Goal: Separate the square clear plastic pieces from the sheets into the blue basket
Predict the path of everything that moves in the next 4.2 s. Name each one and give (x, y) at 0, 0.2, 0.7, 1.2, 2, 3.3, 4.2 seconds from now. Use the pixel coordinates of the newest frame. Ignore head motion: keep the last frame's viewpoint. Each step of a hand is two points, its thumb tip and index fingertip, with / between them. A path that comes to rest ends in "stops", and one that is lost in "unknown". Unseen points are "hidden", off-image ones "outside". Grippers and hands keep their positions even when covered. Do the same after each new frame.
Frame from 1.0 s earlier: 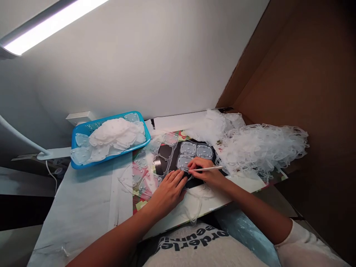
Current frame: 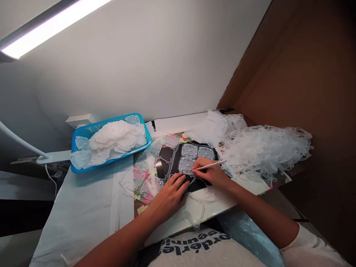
white pen-shaped craft knife: (209, 165) (210, 167) (204, 177) (220, 162) (204, 149) (221, 165) (252, 152)
square clear plastic piece: (186, 165) (186, 165) (186, 165) (193, 153) (191, 163) hidden hidden
square clear plastic piece: (206, 153) (206, 153) (206, 153) (206, 153) (206, 153) (206, 153) (225, 145)
left hand: (185, 193)/(191, 183) (185, 193)/(191, 183) (184, 193)/(192, 182) (185, 194)/(191, 183) (190, 163)/(187, 166) (196, 173)/(199, 165) (198, 167)/(200, 164)
right hand: (192, 170)/(194, 174) (193, 170)/(196, 173) (192, 175)/(194, 178) (204, 156)/(202, 158) (190, 151)/(193, 154) (206, 164)/(208, 167) (233, 144)/(233, 148)

